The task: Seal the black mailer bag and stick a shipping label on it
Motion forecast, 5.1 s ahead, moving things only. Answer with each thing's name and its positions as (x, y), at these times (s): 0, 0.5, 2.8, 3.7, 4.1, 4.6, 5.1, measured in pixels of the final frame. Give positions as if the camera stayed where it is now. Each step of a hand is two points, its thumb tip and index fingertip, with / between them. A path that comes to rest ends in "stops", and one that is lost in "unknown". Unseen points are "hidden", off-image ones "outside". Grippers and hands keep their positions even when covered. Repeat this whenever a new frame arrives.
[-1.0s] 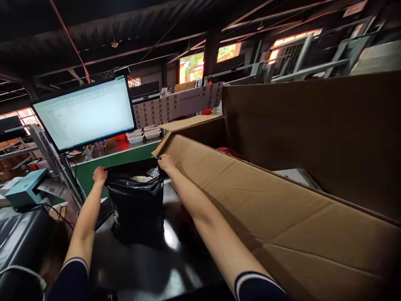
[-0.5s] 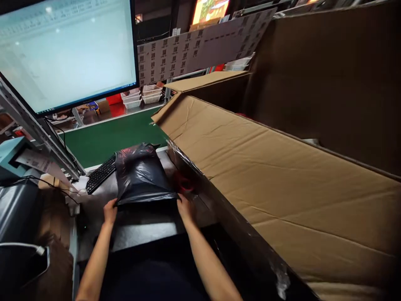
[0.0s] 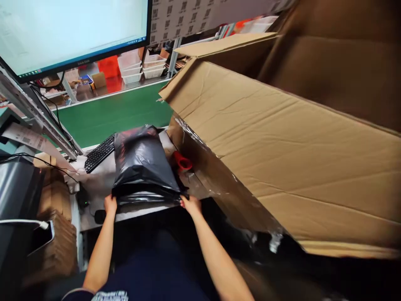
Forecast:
black mailer bag: (143, 169) (146, 180) (152, 178) (148, 178) (147, 177) (147, 181) (150, 182)
left hand: (114, 199)/(117, 200) (133, 216)/(130, 198) (149, 184)/(149, 172) (146, 163)/(139, 154) (137, 207)/(133, 189) (121, 222)/(118, 225) (122, 233)/(118, 236)
right hand: (180, 195)/(179, 199) (188, 211)/(181, 206) unknown

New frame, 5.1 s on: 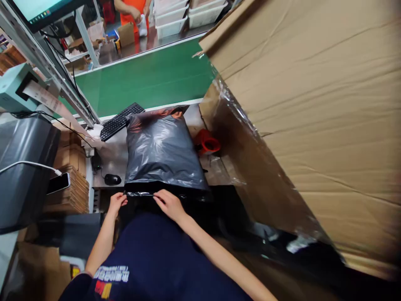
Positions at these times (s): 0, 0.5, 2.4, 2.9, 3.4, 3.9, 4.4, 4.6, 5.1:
black mailer bag: (163, 156) (162, 153) (162, 154) (162, 154) (163, 153) (163, 154) (160, 149) (161, 149) (160, 145)
left hand: (128, 195)/(125, 196) (130, 196)/(129, 197) (113, 193)/(112, 185) (113, 172)/(109, 162) (156, 173)/(162, 160) (158, 181)/(169, 175) (158, 179)/(166, 177) (154, 176)/(165, 175) (156, 177)/(163, 172)
right hand: (157, 197)/(154, 197) (136, 192)/(135, 193) unknown

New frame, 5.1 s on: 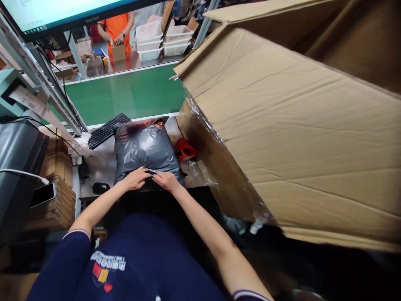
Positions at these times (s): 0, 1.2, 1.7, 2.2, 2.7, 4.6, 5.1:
left hand: (144, 182)/(150, 177) (125, 188)/(127, 182) (116, 168)/(114, 176) (102, 169)/(103, 166) (124, 165)/(114, 159) (163, 158)/(156, 150) (159, 160)/(155, 146)
right hand: (152, 178)/(154, 178) (151, 167)/(158, 169) (150, 165)/(159, 166) (149, 163)/(156, 163) (156, 164)/(158, 159) unknown

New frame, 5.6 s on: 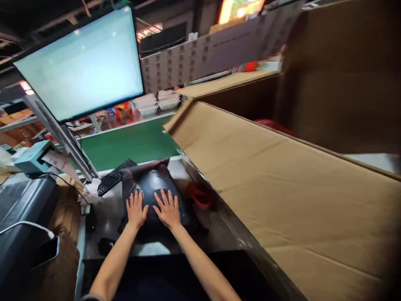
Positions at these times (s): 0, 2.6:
white shipping label: (55, 160) (150, 188)
left hand: (145, 209)/(143, 197) (128, 207)/(128, 205)
right hand: (157, 208)/(156, 197) (156, 184)/(156, 186)

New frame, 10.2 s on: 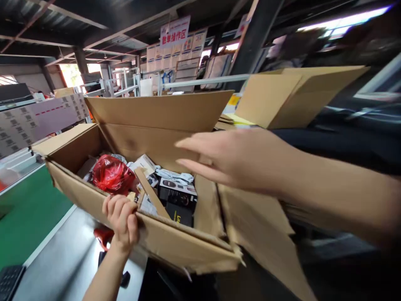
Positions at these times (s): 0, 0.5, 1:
large open cardboard box: (147, 184) (143, 161) (134, 160)
small brown cardboard box: hidden (141, 202) (134, 193)
long cardboard strip: (151, 192) (163, 206) (149, 180)
left hand: (131, 213)/(139, 208) (135, 218)/(146, 222) (138, 212)/(146, 208)
right hand: (178, 166)/(179, 154) (145, 196)/(141, 189) (144, 187)/(137, 184)

